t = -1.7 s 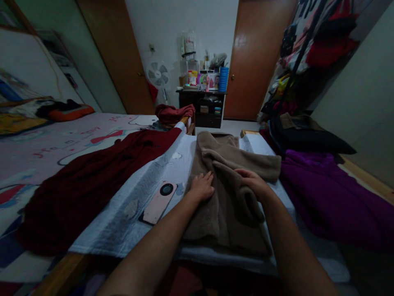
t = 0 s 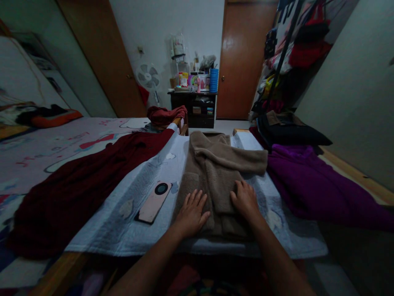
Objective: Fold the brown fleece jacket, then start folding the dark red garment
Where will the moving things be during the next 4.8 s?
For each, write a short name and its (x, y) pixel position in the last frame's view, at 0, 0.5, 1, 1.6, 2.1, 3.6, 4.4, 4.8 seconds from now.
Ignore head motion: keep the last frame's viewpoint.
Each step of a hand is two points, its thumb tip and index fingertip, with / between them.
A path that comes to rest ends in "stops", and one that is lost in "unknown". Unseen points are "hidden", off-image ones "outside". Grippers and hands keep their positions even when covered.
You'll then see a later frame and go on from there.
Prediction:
left hand: (209, 213)/(207, 197) (207, 213)/(213, 195) (207, 213)/(212, 197) (208, 214)/(217, 202) (207, 213)/(211, 197) (194, 158)/(197, 152) (203, 153)/(204, 151) (205, 154)/(203, 146)
right hand: (233, 191)/(235, 182) (223, 191)/(227, 176) (204, 202)/(201, 191) (228, 185)/(226, 185) (221, 196)/(220, 184) (233, 151)/(235, 152) (228, 141)/(227, 139) (211, 148)/(211, 146)

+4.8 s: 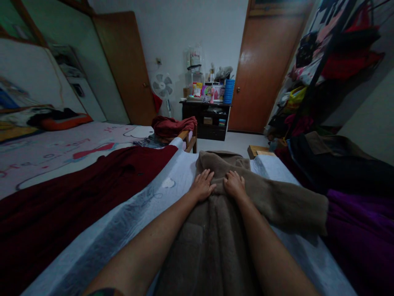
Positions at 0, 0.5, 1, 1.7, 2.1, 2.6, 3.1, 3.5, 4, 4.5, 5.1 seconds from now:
left hand: (215, 185)/(213, 173) (216, 172)/(214, 164) (211, 167)/(210, 155) (213, 163)/(210, 158) (212, 163)/(208, 154) (217, 163)/(212, 165) (221, 166)/(216, 162) (211, 165)/(206, 157) (212, 164)/(209, 158) (214, 164)/(213, 164) (220, 168)/(214, 163)

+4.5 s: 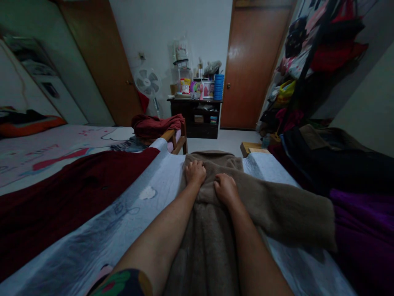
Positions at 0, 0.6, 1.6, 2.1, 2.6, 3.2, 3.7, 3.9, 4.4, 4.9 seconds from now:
brown fleece jacket: (212, 210) (212, 210) (219, 211) (221, 213) (221, 213) (216, 211) stops
left hand: (203, 167)/(202, 166) (210, 171)/(203, 165) (210, 169)/(207, 165) (204, 164)/(207, 162) (214, 171)/(208, 165) (209, 166)/(208, 165) (202, 166)/(197, 160) (205, 167)/(197, 159) (197, 166)/(197, 161) (204, 168)/(200, 160)
right hand: (216, 181)/(215, 176) (215, 183)/(216, 178) (246, 179)/(251, 173) (248, 169)/(248, 169) (256, 181)/(253, 175) (220, 183)/(223, 174) (220, 183)/(222, 174) unknown

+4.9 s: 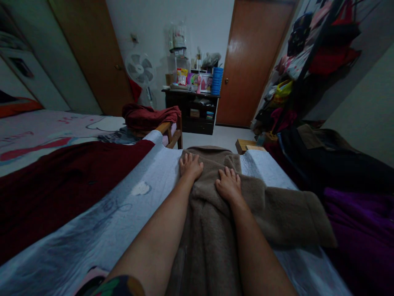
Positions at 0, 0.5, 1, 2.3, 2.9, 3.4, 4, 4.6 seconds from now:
brown fleece jacket: (213, 209) (212, 207) (211, 208) (211, 211) (210, 210) (211, 211) (211, 210) (219, 215)
left hand: (201, 164)/(198, 156) (193, 159)/(190, 154) (195, 159)/(193, 154) (199, 182)/(196, 172) (206, 183)/(198, 173) (207, 183)/(197, 173) (204, 183)/(198, 173) (216, 183)/(200, 172)
right hand: (218, 180)/(220, 171) (218, 180)/(220, 171) (218, 180)/(220, 171) (218, 179)/(220, 170) (211, 180)/(215, 171) (222, 176)/(228, 170) (213, 180)/(217, 173) (243, 177)/(244, 170)

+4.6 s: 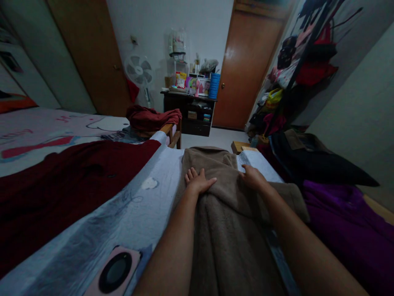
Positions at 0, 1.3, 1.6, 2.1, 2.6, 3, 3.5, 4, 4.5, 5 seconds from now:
brown fleece jacket: (219, 206) (223, 215) (223, 214) (223, 215) (218, 212) (219, 211) (218, 213) (217, 219) (218, 222) (219, 218)
left hand: (216, 178)/(202, 169) (227, 186)/(218, 174) (227, 187)/(218, 173) unknown
right hand: (240, 173)/(240, 167) (295, 191)/(293, 187) (248, 189)/(249, 177) (253, 196)/(259, 186) (221, 191)/(222, 181) (214, 194)/(221, 183) (212, 196)/(220, 183) (213, 195)/(220, 183) (217, 206)/(210, 202) (215, 207)/(210, 203)

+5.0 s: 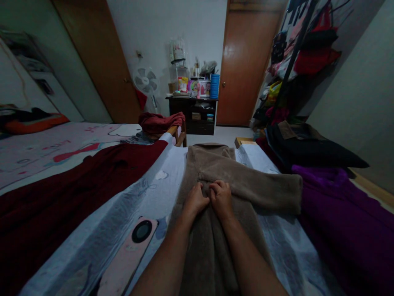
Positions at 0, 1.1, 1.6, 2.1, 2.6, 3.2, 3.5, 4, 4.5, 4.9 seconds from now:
left hand: (208, 198)/(206, 190) (203, 191)/(203, 181) (203, 193)/(200, 175) (203, 193)/(199, 175) (202, 194)/(201, 175) (206, 192)/(204, 181) (202, 189)/(204, 181) (198, 176)/(194, 169) (193, 169)/(187, 165) (194, 169)/(198, 164)
right hand: (213, 190)/(209, 187) (213, 194)/(206, 186) (217, 189)/(212, 181) (217, 184)/(216, 177) (219, 175)/(217, 171) (214, 177)/(212, 171) (212, 178)/(208, 175) (214, 177)/(210, 174) stops

